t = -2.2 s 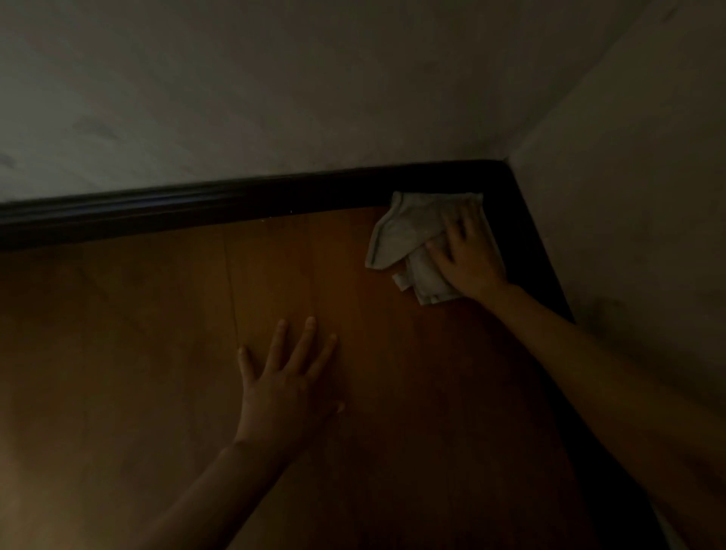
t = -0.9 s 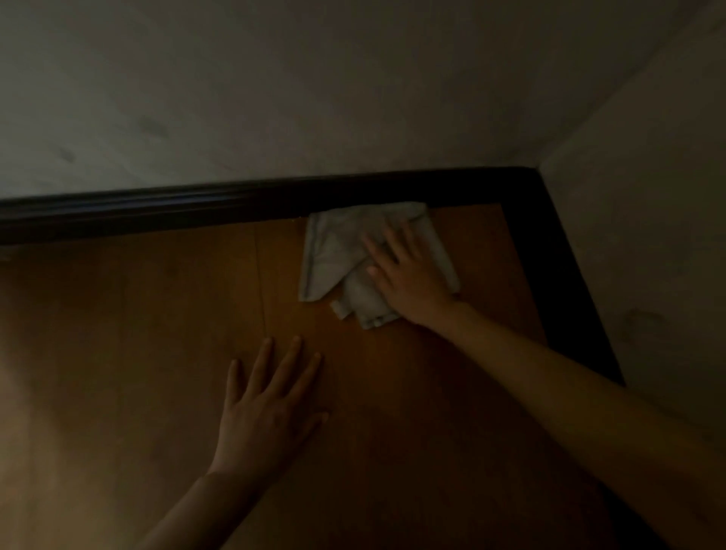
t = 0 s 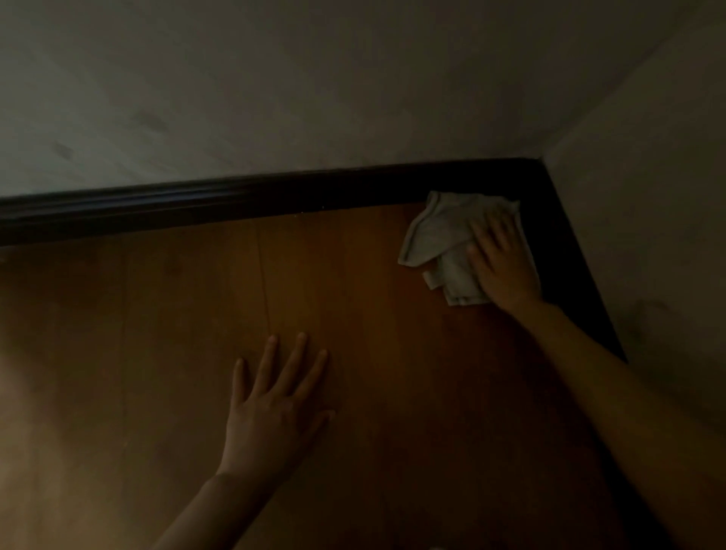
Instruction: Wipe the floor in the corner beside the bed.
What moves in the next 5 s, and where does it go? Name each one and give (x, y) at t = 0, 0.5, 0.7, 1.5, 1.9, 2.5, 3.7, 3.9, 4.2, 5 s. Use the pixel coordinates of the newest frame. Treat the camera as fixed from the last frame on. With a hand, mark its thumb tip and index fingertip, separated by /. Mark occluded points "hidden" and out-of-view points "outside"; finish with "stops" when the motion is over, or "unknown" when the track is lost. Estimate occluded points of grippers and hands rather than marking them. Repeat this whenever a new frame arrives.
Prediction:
grey cleaning cloth: (465, 243) (411, 254) (392, 259) (224, 283) (321, 264) (328, 270) (316, 262) (250, 272) (174, 289) (222, 277)
left hand: (328, 410)/(318, 356) (324, 418)/(317, 364) (326, 427)/(318, 371) (247, 416)/(221, 384) (246, 421)/(220, 379) (210, 451)/(188, 416) (204, 467)/(186, 420) (205, 469)/(186, 421) (206, 469)/(186, 422) (206, 463)/(184, 412)
right hand: (470, 244)/(478, 223) (408, 258)/(407, 230) (384, 259)/(385, 243) (228, 292)/(207, 260) (321, 267)/(310, 235) (327, 272)/(320, 249) (340, 272)/(329, 239) (276, 276)/(265, 238) (207, 299)/(194, 260) (250, 298)/(244, 255)

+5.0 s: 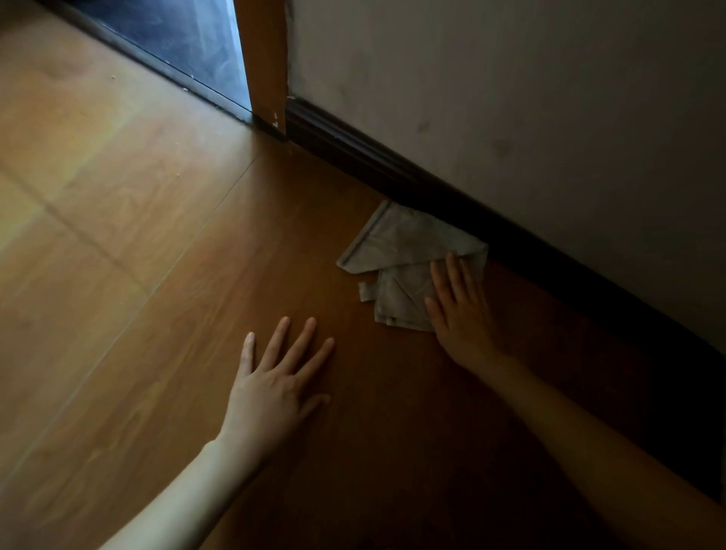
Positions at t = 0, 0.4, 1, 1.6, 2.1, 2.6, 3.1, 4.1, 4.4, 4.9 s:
grey cleaning cloth: (414, 265) (393, 273) (393, 270) (440, 281) (414, 266) (277, 188) (282, 187) (359, 233) (515, 340) (485, 339)
right hand: (427, 296)/(437, 260) (384, 286)/(382, 245) (389, 289)/(391, 243) (438, 300)/(432, 254) (414, 288)/(408, 246) (283, 210)/(276, 165) (288, 205)/(281, 162) (358, 251)/(361, 210) (503, 355)/(521, 318) (475, 349)/(490, 316)

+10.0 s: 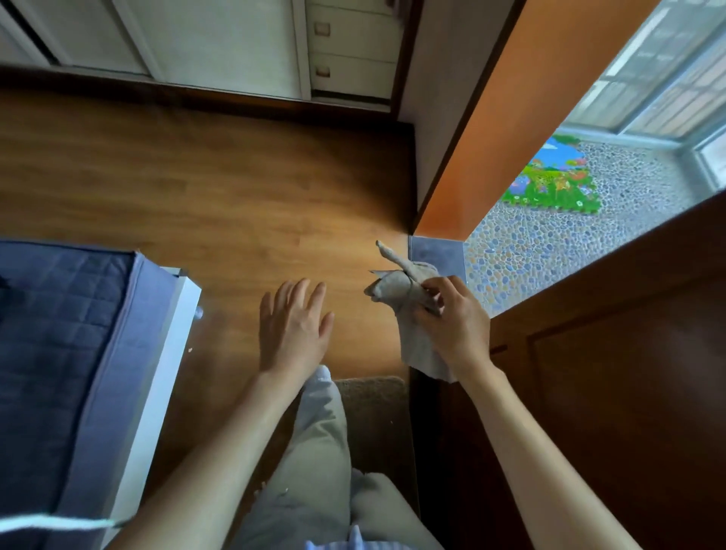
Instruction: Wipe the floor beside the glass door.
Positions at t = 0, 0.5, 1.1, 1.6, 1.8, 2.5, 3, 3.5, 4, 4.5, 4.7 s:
grey cleaning cloth: (416, 308) (382, 188) (376, 96) (366, 62) (362, 42) (396, 58) (388, 108) (383, 165) (391, 195) (398, 203) (398, 200)
left hand: (326, 313)/(316, 287) (299, 201)/(293, 184) (310, 98)/(305, 94) (302, 40)/(302, 43) (302, 24)/(304, 30) (362, 54)/(369, 46) (370, 99)/(376, 98) (365, 147)/(371, 148) (373, 180)/(382, 176) (377, 189)/(386, 183) (377, 188)/(384, 185)
right hand: (416, 304)/(422, 288) (379, 182)/(391, 176) (375, 86)/(384, 94) (362, 61)/(373, 55) (361, 35)/(370, 40) (401, 54)/(407, 57) (389, 109)/(395, 108) (382, 165)/(389, 165) (391, 194)/(395, 197) (393, 205)/(401, 201) (393, 200)/(401, 197)

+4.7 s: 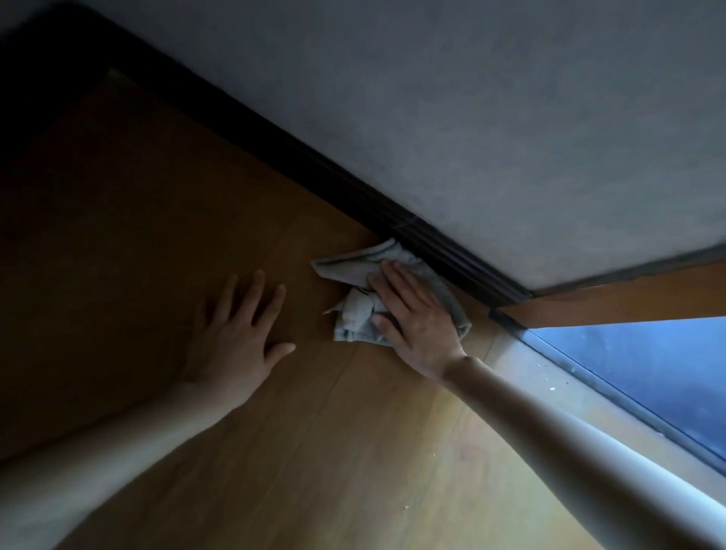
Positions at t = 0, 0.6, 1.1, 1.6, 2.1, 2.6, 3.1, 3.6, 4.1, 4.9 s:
grey cleaning cloth: (388, 295) (373, 286) (369, 284) (397, 294) (400, 302) (418, 333) (441, 332) (470, 357) (430, 332) (463, 352)
left hand: (297, 340)/(277, 289) (303, 342)/(285, 287) (311, 352)/(286, 297) (307, 352)/(284, 300) (303, 355)/(282, 302) (302, 356)/(283, 303) (299, 359)/(282, 304) (300, 358)/(284, 305) (299, 360)/(284, 307) (297, 363)/(283, 309)
right hand: (378, 310)/(377, 271) (364, 298)/(360, 262) (364, 293)/(361, 260) (392, 305)/(385, 271) (403, 319)/(391, 286) (382, 329)/(399, 286) (420, 328)/(428, 292) (453, 356)/(457, 318) (411, 333)/(416, 293) (448, 352)/(455, 313)

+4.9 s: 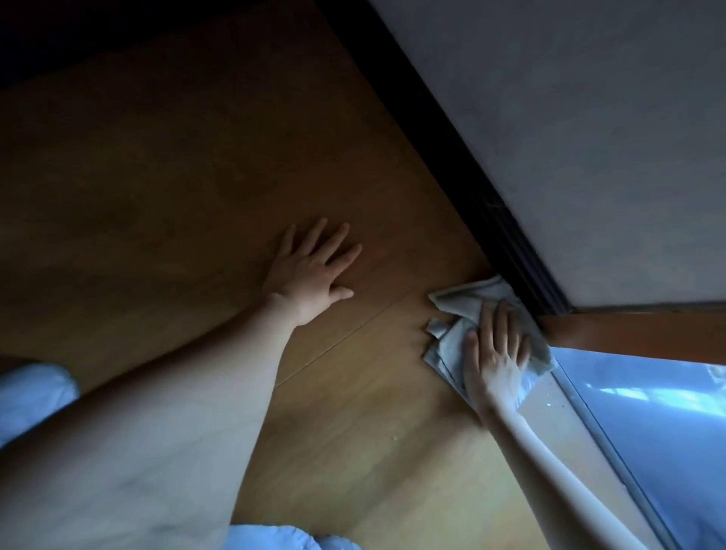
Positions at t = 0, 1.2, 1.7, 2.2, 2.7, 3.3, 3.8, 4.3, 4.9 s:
grey cleaning cloth: (488, 340) (429, 252) (428, 251) (477, 317) (468, 312) (440, 276) (439, 276) (455, 296) (451, 290)
right hand: (475, 334)/(493, 307) (420, 248)/(432, 218) (415, 243)/(426, 215) (466, 311)/(480, 285) (458, 303)/(471, 276) (437, 263)/(445, 241) (433, 271)/(443, 247) (447, 297)/(454, 270) (441, 289)/(456, 258)

